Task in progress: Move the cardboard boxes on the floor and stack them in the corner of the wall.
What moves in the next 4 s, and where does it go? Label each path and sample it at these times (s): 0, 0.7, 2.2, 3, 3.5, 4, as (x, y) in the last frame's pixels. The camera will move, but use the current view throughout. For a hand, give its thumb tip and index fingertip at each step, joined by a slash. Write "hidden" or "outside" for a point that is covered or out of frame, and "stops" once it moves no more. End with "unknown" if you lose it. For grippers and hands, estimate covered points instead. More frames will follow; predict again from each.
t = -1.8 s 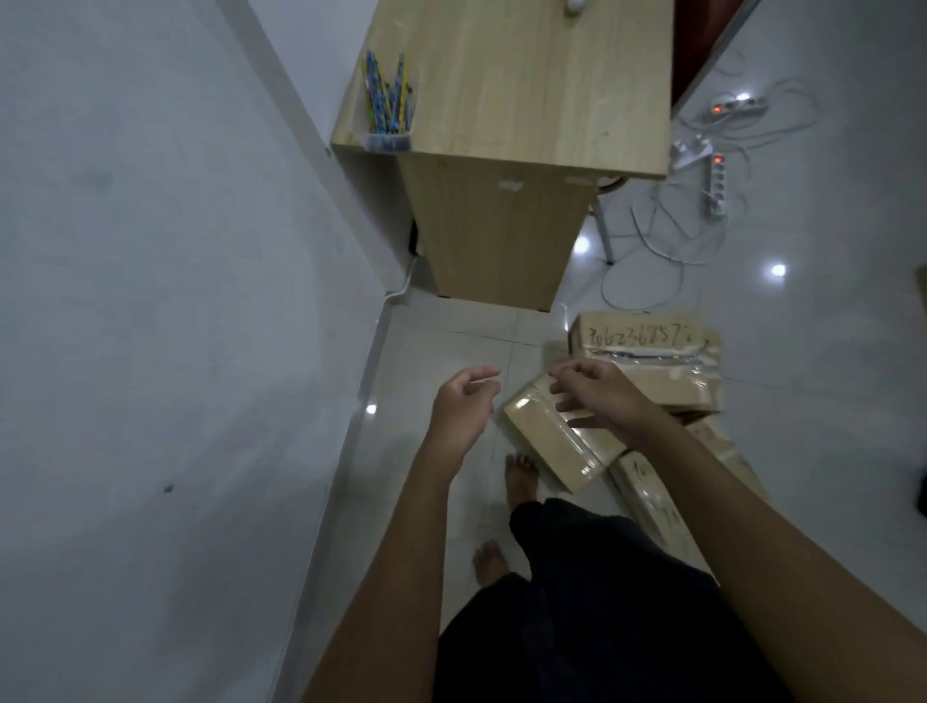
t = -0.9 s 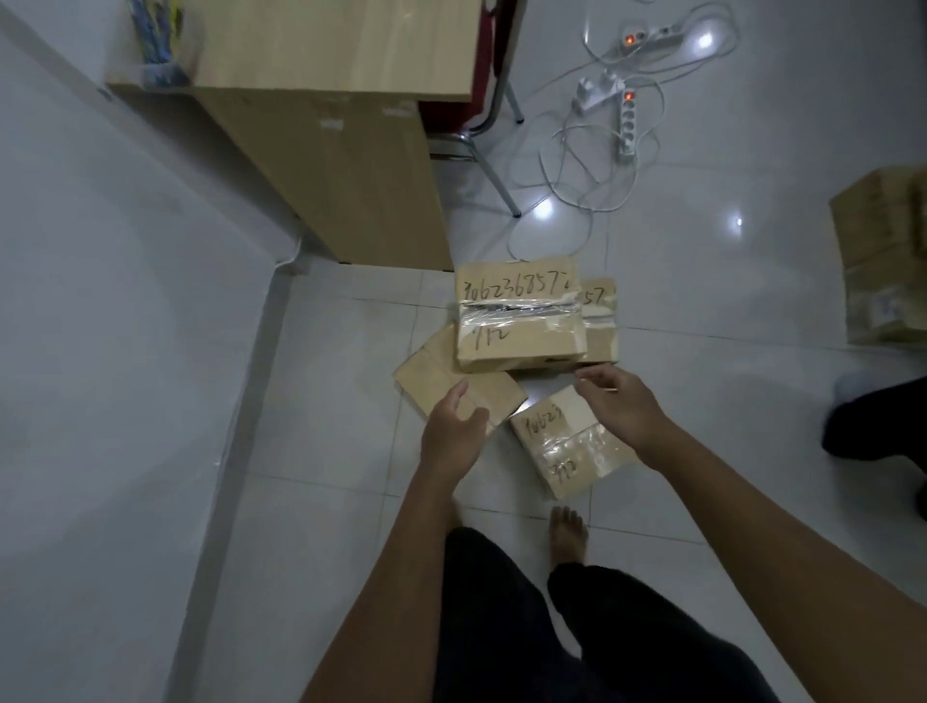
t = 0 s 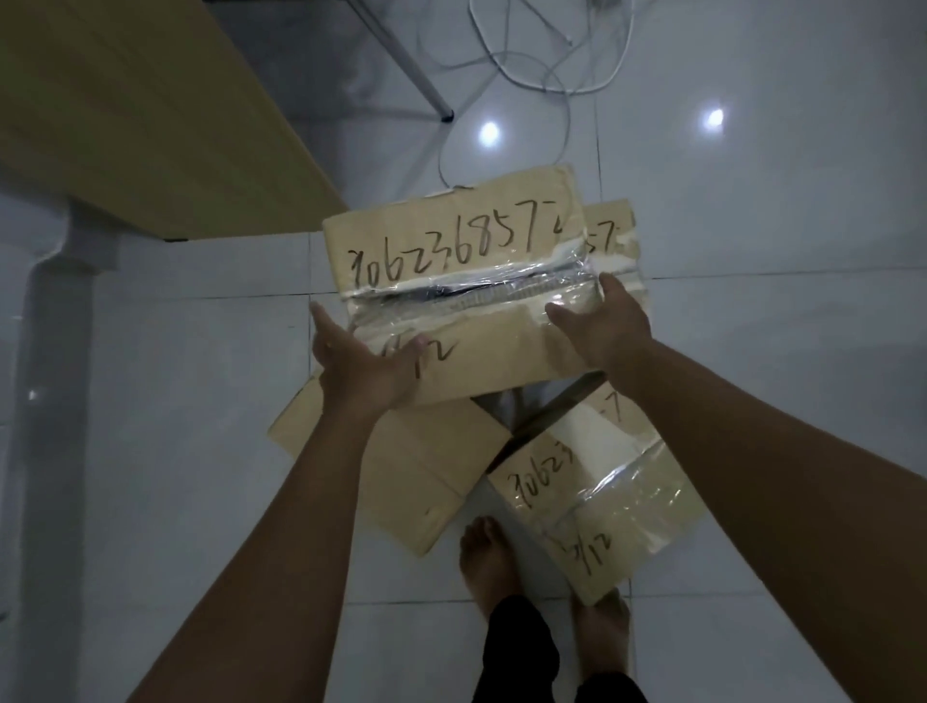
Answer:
cardboard box marked 906236857: (463, 290) (360, 361) hidden outside outside outside
left hand: (424, 334)/(314, 305) (263, 467)/(184, 472) unknown
right hand: (546, 302)/(592, 276) (495, 361)/(548, 282) unknown

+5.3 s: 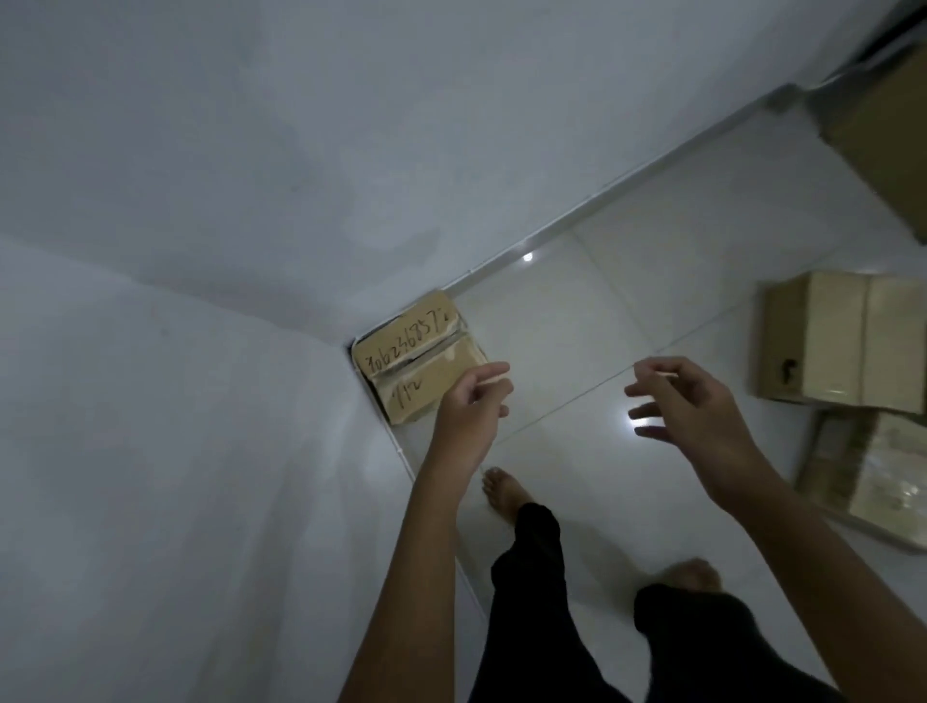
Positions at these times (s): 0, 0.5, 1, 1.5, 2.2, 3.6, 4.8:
cardboard box marked 90623-72: (872, 475) (872, 475) (872, 475) (872, 475) (872, 483) (923, 454) (472, 352)
left hand: (507, 379)/(516, 366) outside outside outside outside/(893, 441) outside/(919, 476) (449, 380)/(369, 386)
right hand: (641, 370)/(633, 373) outside outside outside outside outside (548, 241)/(540, 241)

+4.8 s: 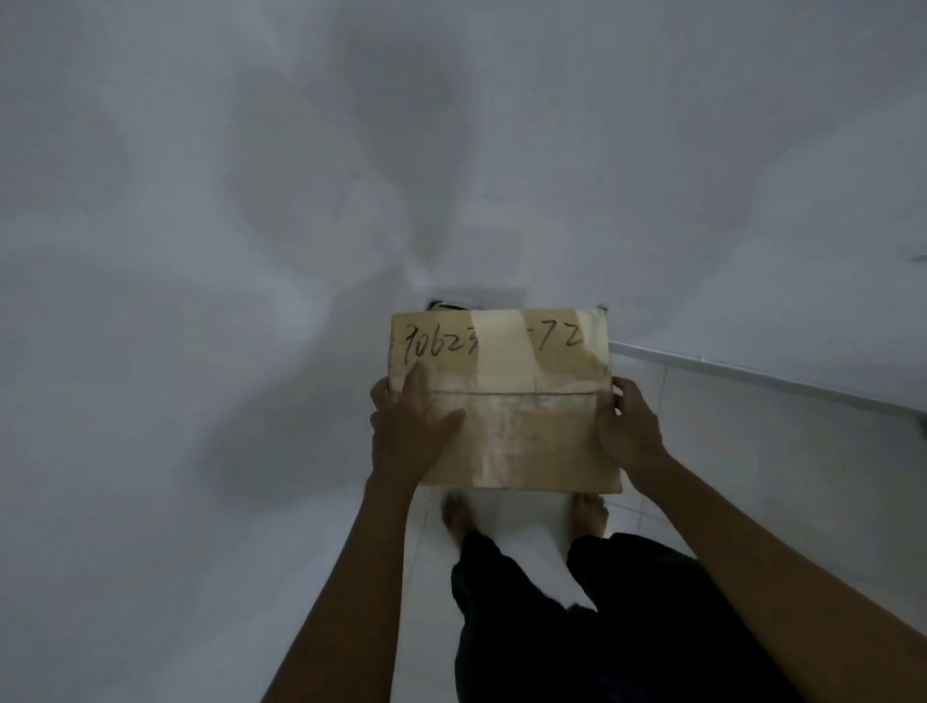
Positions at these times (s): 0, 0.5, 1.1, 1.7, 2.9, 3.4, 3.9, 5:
cardboard box marked 90623-72: (503, 397) (462, 383) (466, 353) (461, 323) stops
left hand: (466, 411)/(420, 366) (426, 387)/(414, 329) (428, 377)/(433, 323) (430, 350)/(435, 334) outside outside outside outside
right hand: (607, 387)/(606, 379) (515, 392)/(518, 372) (493, 363)/(498, 349) (494, 335)/(501, 329) outside outside outside outside

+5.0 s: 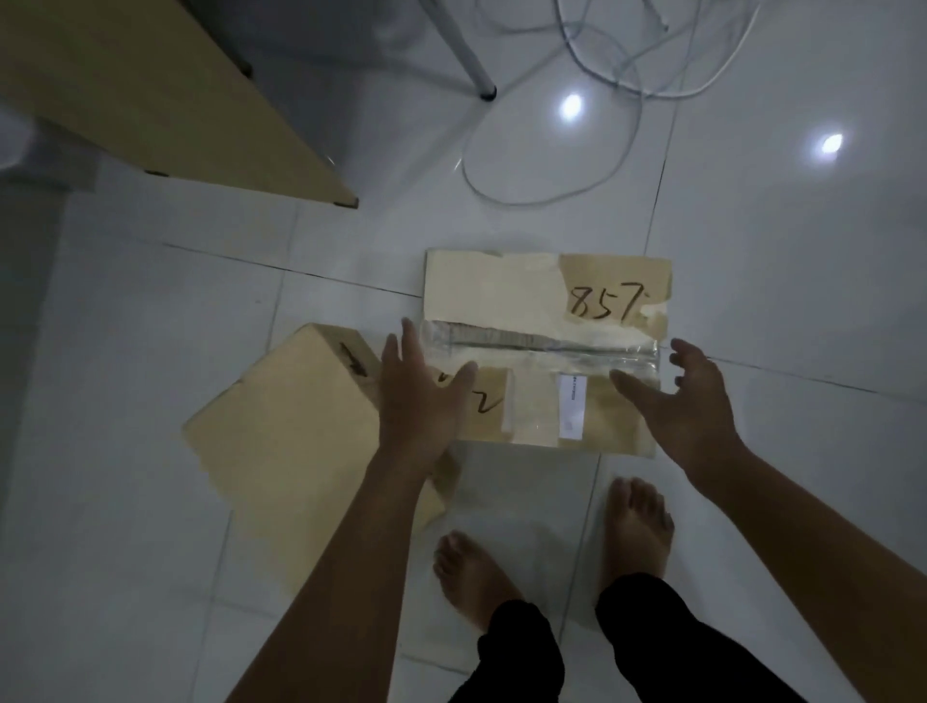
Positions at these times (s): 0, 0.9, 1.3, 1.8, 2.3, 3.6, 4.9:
cardboard box marked 857 with white label: (545, 351) (578, 388) hidden hidden hidden hidden outside
left hand: (473, 357)/(403, 313) (465, 372)/(393, 373) unknown
right hand: (615, 372)/(665, 340) (713, 363)/(746, 349) unknown

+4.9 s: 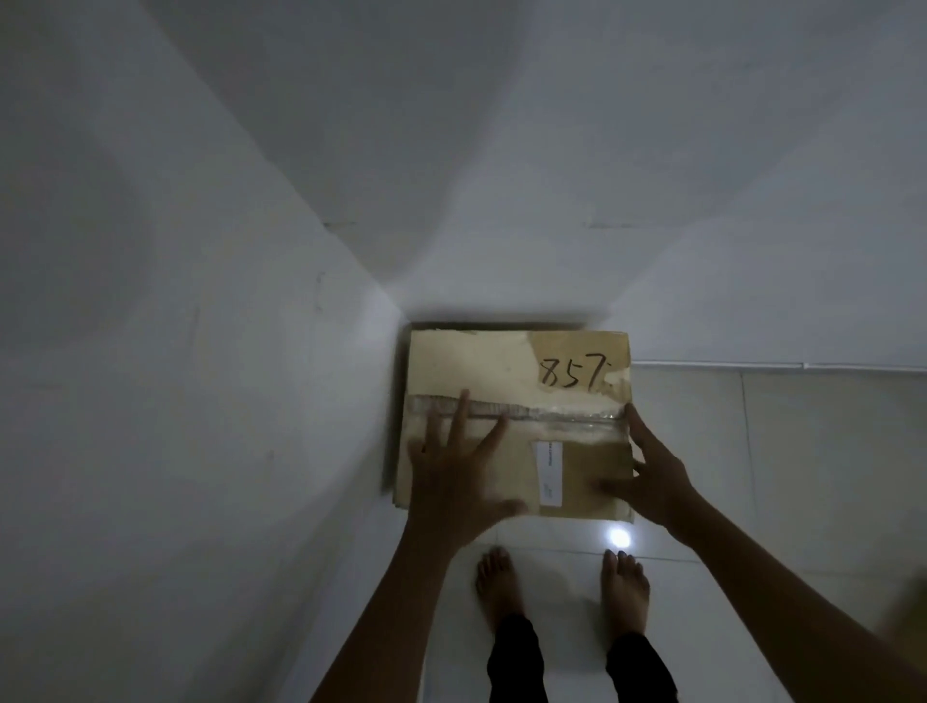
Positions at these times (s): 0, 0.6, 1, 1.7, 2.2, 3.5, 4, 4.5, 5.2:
cardboard box marked 857 with white label: (516, 420) (501, 396) (495, 390) stops
left hand: (529, 506)/(504, 411) (475, 479)/(500, 399) (501, 483)/(494, 446) outside unknown
right hand: (593, 479)/(624, 401) (598, 437)/(610, 368) (655, 450)/(645, 443) outside unknown

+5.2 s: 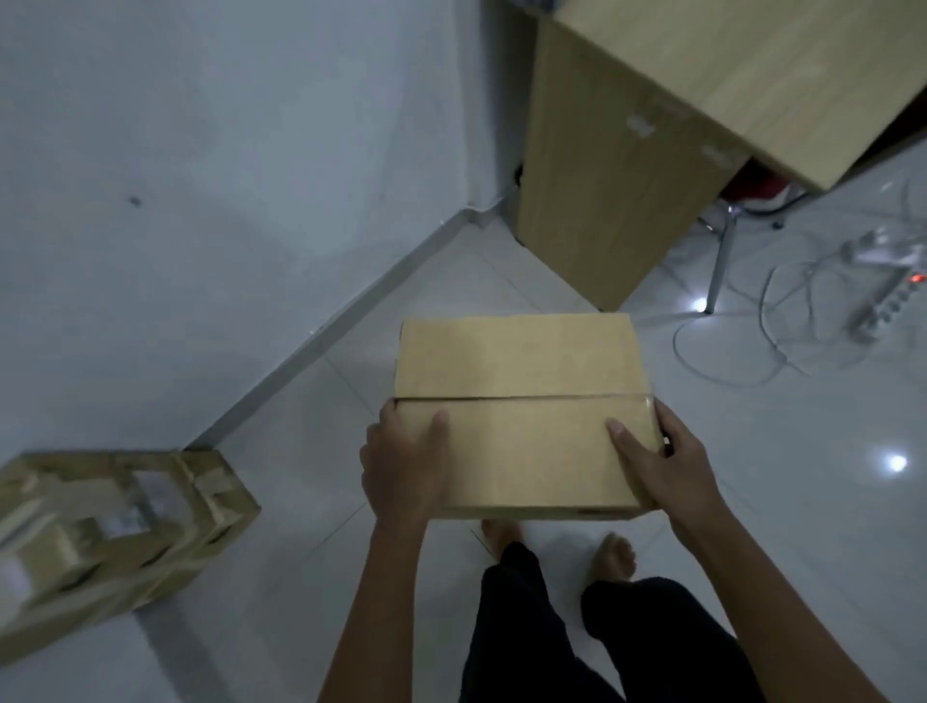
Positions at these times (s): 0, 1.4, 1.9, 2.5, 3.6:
plain cardboard box: (524, 409) outside outside outside outside
left hand: (441, 407)/(396, 398) outside outside outside outside
right hand: (615, 419)/(639, 394) outside outside outside outside

